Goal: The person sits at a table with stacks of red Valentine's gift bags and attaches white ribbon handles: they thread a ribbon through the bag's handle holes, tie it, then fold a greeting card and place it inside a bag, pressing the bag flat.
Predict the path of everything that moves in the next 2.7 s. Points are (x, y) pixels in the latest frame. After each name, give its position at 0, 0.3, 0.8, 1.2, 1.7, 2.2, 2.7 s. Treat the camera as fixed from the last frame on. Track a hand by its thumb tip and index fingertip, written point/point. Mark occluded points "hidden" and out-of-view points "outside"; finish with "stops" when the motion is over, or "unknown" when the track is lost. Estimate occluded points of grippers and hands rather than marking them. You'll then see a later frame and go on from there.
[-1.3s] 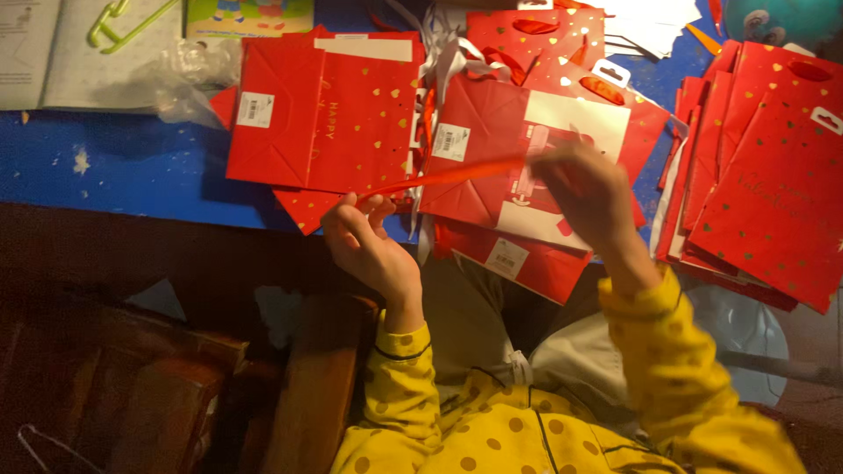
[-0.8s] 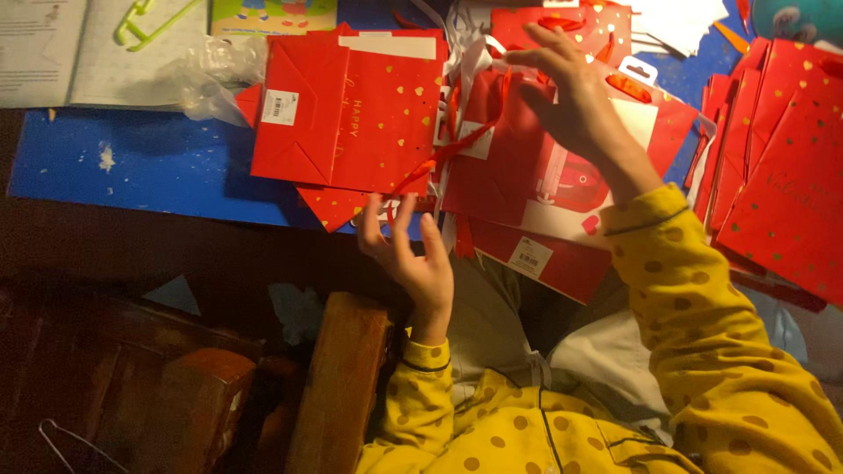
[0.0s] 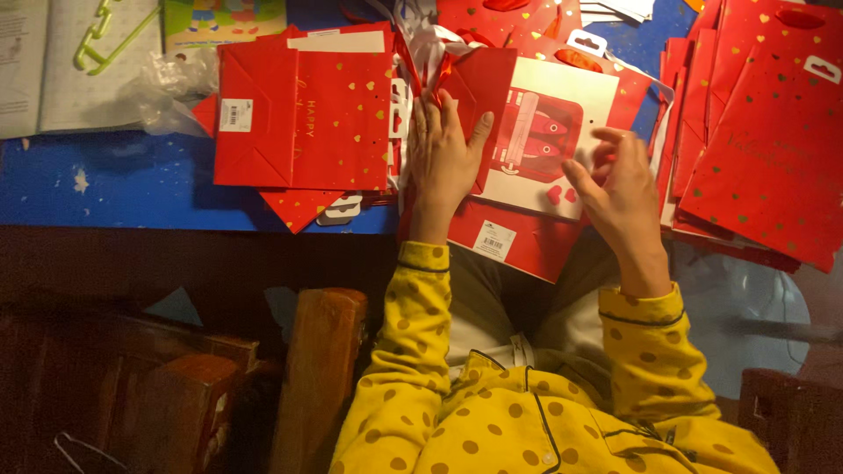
small red and white gift bag with pink fish tin picture: (524, 133) (532, 121) (561, 50) (387, 63) (286, 91) stops
red Happy Valentine's Day gift bag with gold hearts: (524, 234) (524, 234) (524, 234) (524, 234) (550, 156) (537, 153) (509, 146)
left hand: (491, 111)/(438, 82) (495, 88)/(435, 63) (444, 75)/(436, 39) (504, 109)/(500, 64) (510, 139)/(502, 106) (514, 176)/(484, 131) (468, 119)/(438, 88)
right hand: (570, 165)/(595, 141) (591, 163)/(605, 130) (698, 89)/(708, 86) (500, 102)/(504, 72) (579, 167)/(608, 129) (573, 145)/(610, 92) (561, 111)/(592, 70)

